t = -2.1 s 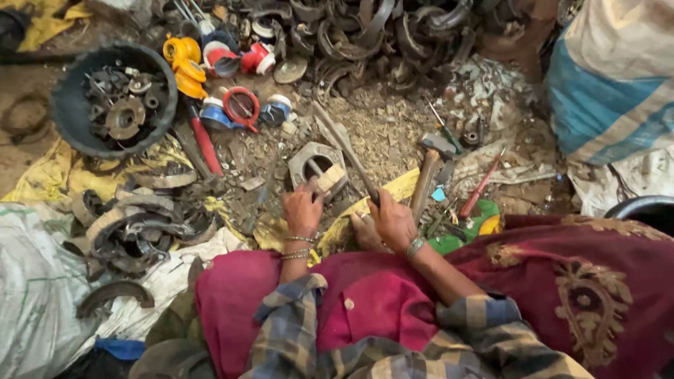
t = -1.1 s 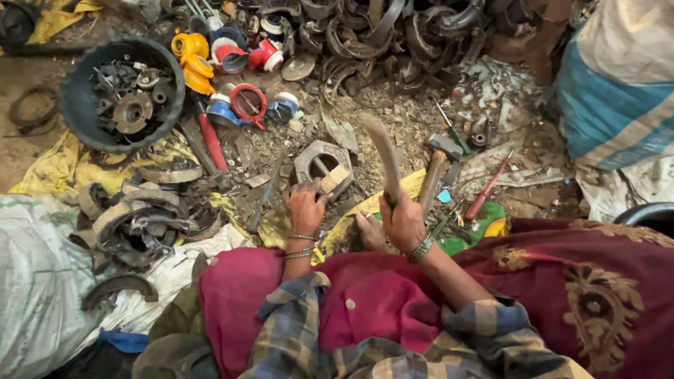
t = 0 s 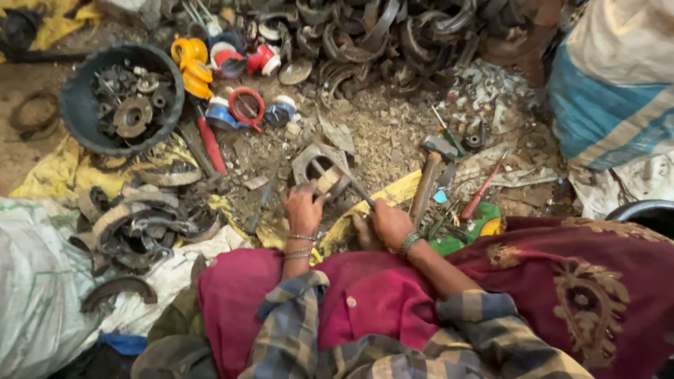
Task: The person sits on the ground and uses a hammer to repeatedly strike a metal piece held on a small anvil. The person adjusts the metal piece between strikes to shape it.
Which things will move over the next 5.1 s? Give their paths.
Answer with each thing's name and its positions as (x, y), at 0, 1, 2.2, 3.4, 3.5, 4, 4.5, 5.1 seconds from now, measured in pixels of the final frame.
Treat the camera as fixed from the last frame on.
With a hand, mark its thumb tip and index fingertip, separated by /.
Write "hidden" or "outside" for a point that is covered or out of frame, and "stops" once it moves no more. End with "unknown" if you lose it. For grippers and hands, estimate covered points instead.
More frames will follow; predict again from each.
long curved metal blade: (349, 177) (360, 165) (399, 171) (373, 165) (364, 158) (363, 174) (366, 173) (362, 180)
curved metal brake shoe with tan lining: (329, 181) (333, 184) (334, 184) (332, 185) (329, 184) (331, 184) (348, 179) (350, 178)
left hand: (328, 198)/(316, 182) (328, 198)/(317, 181) (327, 201)/(318, 186) (326, 200)/(314, 185) (328, 199)/(314, 184) (334, 198)/(323, 182) (341, 187)/(343, 180) (343, 184)/(345, 179)
right hand: (372, 209)/(381, 206) (374, 204)/(384, 200) (382, 200)/(388, 198) (387, 206)/(395, 203) (385, 207)/(395, 204) (376, 217)/(387, 214) (378, 218)/(387, 216) (381, 223)/(391, 214)

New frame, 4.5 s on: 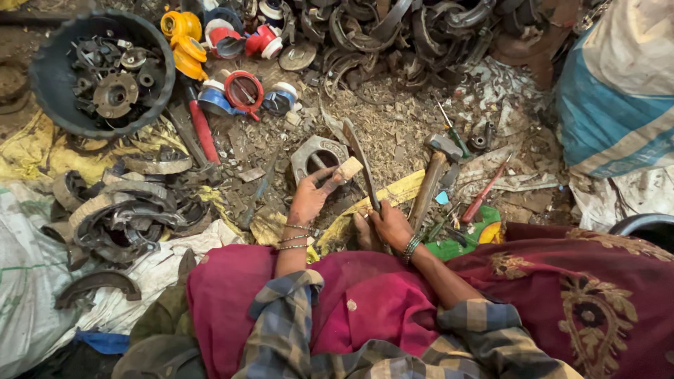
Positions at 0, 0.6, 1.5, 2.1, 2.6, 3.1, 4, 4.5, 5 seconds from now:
long curved metal blade: (362, 165) (362, 175) (401, 147) (395, 164) (409, 166) (409, 168) (480, 185) (519, 196) (468, 196)
curved metal brake shoe with tan lining: (345, 172) (348, 171) (332, 153) (350, 169) stops
left hand: (339, 180)/(339, 171) (341, 177)/(342, 171) (320, 164)/(326, 161) (347, 174)/(345, 168) (344, 170)/(343, 164) (343, 170)/(342, 166) (339, 171)/(339, 168) stops
right hand: (372, 212)/(381, 210) (380, 221)/(390, 212) (396, 213)/(402, 206) (394, 221)/(401, 214) (396, 213)/(404, 207) (397, 212)/(401, 207) (410, 210)/(416, 207) (417, 209)/(419, 205) (404, 210)/(410, 210)

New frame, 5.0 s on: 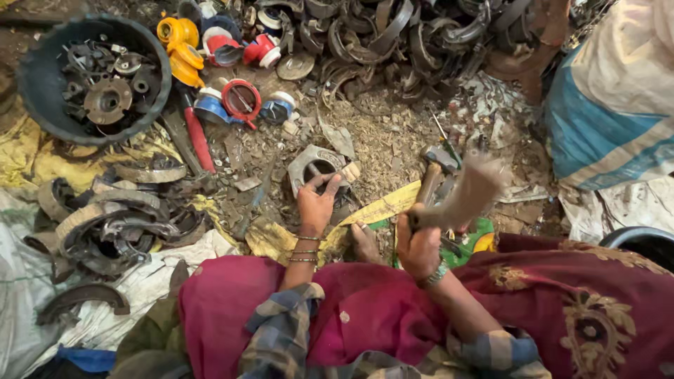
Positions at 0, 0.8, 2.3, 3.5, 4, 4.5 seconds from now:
long curved metal blade: (461, 202) (395, 147) (392, 156) (465, 201) (451, 216) (431, 172)

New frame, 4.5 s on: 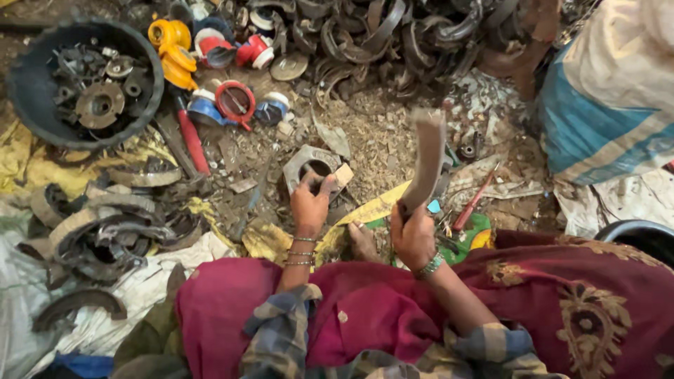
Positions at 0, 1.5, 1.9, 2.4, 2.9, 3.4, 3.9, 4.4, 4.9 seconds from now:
long curved metal blade: (425, 171) (349, 173) (336, 182) (346, 177) (341, 175) (339, 176) (381, 163) (378, 163) (416, 150)
curved metal brake shoe with tan lining: (339, 177) (327, 175) (332, 180) (331, 179) (317, 182) (321, 179) (328, 185) stops
left hand: (331, 176)/(323, 183) (317, 178)/(310, 180) (320, 180)/(314, 185) (318, 179)/(314, 181) (300, 183)/(293, 181) (312, 190)/(305, 173) (326, 197)/(315, 180) stops
right hand: (393, 210)/(402, 205) (365, 222)/(378, 212) (366, 224)/(373, 216) (367, 219)/(378, 216) (365, 222)/(374, 216) (363, 225)/(372, 219) (372, 215)/(377, 210) (375, 212)/(383, 206) (384, 200)/(387, 199)

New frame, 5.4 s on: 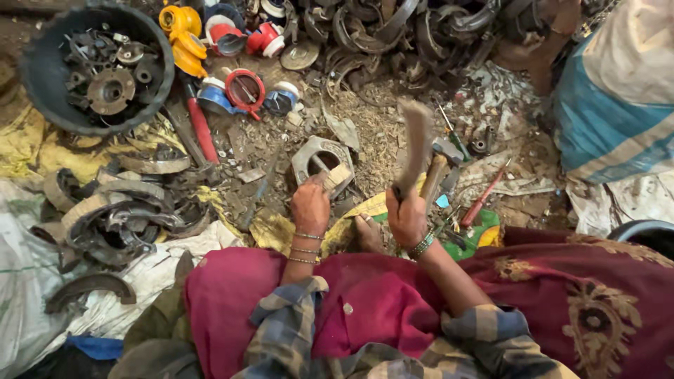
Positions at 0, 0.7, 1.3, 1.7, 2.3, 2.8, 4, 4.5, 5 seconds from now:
long curved metal blade: (415, 153) (355, 159) (356, 162) (346, 162) (357, 152) (363, 148) (375, 142) (373, 152) (373, 138)
curved metal brake shoe with tan lining: (336, 177) (334, 181) (332, 182) (332, 178) (330, 167) (332, 184) (328, 171) (313, 177) (264, 188)
left hand: (328, 190)/(323, 173) (320, 179)/(320, 173) (319, 178)/(317, 184) (317, 179)/(318, 180) (319, 173)/(307, 165) (332, 187)/(335, 177) (325, 180)/(318, 172) (308, 193)/(305, 181) (266, 189)/(265, 187)
right hand: (387, 193)/(394, 192) (372, 207)/(382, 203) (370, 209)/(380, 206) (369, 207)/(377, 203) (372, 200)/(382, 200) (372, 198)/(380, 199) (378, 187)/(385, 189) (372, 190)/(379, 185) (364, 180)/(370, 174)

